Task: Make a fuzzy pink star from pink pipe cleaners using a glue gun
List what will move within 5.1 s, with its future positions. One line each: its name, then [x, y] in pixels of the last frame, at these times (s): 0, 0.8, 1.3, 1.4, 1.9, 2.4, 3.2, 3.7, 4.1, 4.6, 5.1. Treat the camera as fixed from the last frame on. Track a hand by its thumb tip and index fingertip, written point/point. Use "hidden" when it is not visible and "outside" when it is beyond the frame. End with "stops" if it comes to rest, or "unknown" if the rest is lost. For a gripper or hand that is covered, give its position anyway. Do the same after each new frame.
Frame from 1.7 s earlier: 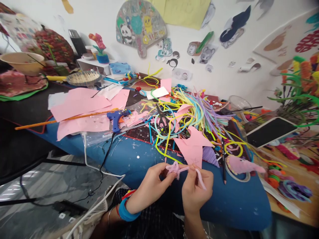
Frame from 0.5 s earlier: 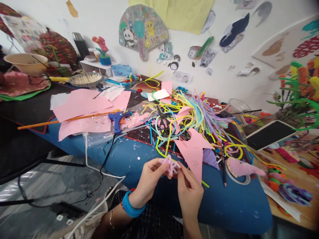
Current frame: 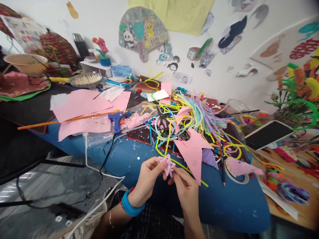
pink pipe cleaner star: [168, 165] [167, 166] [167, 168] [168, 168] [171, 171] [173, 175] [176, 187] [178, 188] [176, 188] [175, 197] [176, 194]
left hand: [167, 162]/[167, 169] [164, 160]/[167, 174] [165, 161]/[168, 174] [165, 162]/[169, 176] [168, 163]/[173, 180] [173, 168]/[171, 180] [175, 180]/[173, 195] [177, 183]/[174, 196] [177, 181]/[176, 192] [179, 194]/[177, 200] [175, 188]/[178, 192]
right hand: [174, 172]/[167, 169] [170, 172]/[164, 171] [171, 173]/[166, 171] [171, 174]/[165, 172] [176, 175]/[171, 165] [177, 181]/[179, 171] [176, 185]/[176, 176] [185, 196]/[181, 198] unknown

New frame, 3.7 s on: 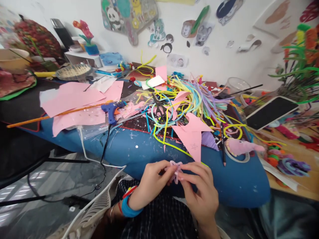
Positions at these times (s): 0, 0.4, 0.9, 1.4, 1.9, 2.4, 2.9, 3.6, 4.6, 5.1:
pink pipe cleaner star: [176, 170] [175, 170] [173, 178] [174, 175] [179, 172] [176, 171] [180, 184] [177, 178] [173, 175] [177, 173]
left hand: [175, 165]/[174, 178] [175, 163]/[175, 174] [177, 175]/[176, 182] [174, 170]/[176, 174] [179, 172]/[178, 175] [173, 170]/[174, 175] [177, 180]/[175, 187] [171, 175]/[170, 180] [170, 171]/[167, 177] [172, 167]/[170, 172]

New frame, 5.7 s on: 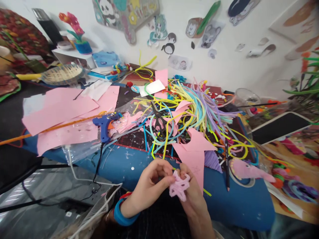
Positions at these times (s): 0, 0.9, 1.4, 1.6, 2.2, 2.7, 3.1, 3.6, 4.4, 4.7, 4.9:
pink pipe cleaner star: [179, 186] [180, 169] [180, 165] [179, 163] [172, 160] [176, 165] [178, 165] [176, 167] [176, 162] [179, 167] [180, 172]
left hand: [175, 177]/[172, 175] [178, 163]/[178, 162] [176, 161]/[179, 154] [174, 160]/[176, 157] [166, 155]/[165, 157] [177, 164]/[179, 159] [179, 170]/[174, 166] [180, 173]/[185, 167] [172, 160]/[175, 156] [176, 165]/[178, 158] [178, 170]/[180, 164]
right hand: [180, 174]/[183, 180] [182, 160]/[181, 168] [180, 161]/[176, 162] [181, 163]/[176, 158] [183, 189]/[177, 186] [179, 174]/[190, 161] [185, 172]/[186, 173] [188, 177]/[181, 175] [188, 176]/[180, 176] [189, 165]/[190, 163] [188, 158]/[185, 155]

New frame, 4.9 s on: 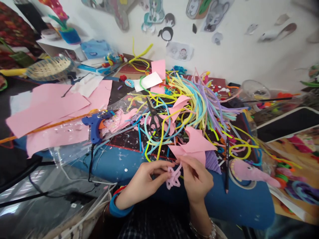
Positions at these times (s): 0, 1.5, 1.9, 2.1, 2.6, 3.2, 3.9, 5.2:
pink pipe cleaner star: [173, 177] [169, 177] [165, 166] [165, 168] [165, 169] [168, 168] [162, 166] [169, 175]
left hand: [172, 175]/[175, 168] [169, 180]/[171, 172] [165, 170]/[168, 163] [165, 171]/[167, 163] [167, 170]/[171, 165] [164, 166]/[173, 164] [166, 167]/[167, 168] [173, 166]/[173, 171]
right hand: [183, 161]/[179, 158] [168, 173]/[170, 177] [171, 175]/[164, 162] [170, 174]/[169, 166] [168, 174]/[169, 166] [175, 179]/[169, 179] [183, 173]/[182, 175] [180, 186]/[178, 188]

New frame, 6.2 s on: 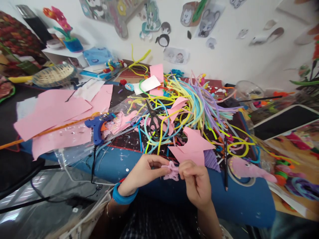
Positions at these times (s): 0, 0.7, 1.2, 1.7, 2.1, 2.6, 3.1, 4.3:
pink pipe cleaner star: [172, 171] [171, 165] [171, 163] [169, 165] [170, 167] [175, 169] [177, 171] [172, 173]
left hand: [173, 170]/[172, 168] [166, 161]/[169, 160] [165, 163]/[168, 162] [168, 161]/[167, 160] [168, 163]/[167, 162] [171, 166]/[168, 166] [170, 168]/[169, 168] [165, 169]/[170, 168]
right hand: [187, 172]/[185, 175] [175, 172]/[173, 170] [173, 173]/[173, 169] [177, 168]/[174, 168] [173, 169]/[173, 168] [175, 169]/[179, 168] [176, 169]/[175, 169] [177, 174]/[177, 172]

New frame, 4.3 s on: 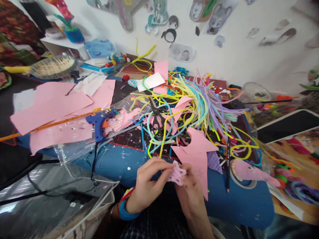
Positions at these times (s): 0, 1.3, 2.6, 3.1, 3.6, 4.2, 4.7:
pink pipe cleaner star: [177, 174] [180, 174] [169, 178] [170, 174] [170, 171] [170, 167] [178, 167]
left hand: [169, 170]/[175, 169] [177, 177]/[181, 170] [165, 179]/[166, 184] [169, 174]/[171, 176] [168, 171]/[171, 173] [166, 171]/[171, 171] [172, 173]/[174, 165]
right hand: [182, 175]/[182, 173] [181, 179]/[187, 178] [173, 179]/[169, 171] [175, 180]/[172, 175] [176, 175]/[171, 172] [175, 166]/[174, 174] [176, 170]/[173, 168]

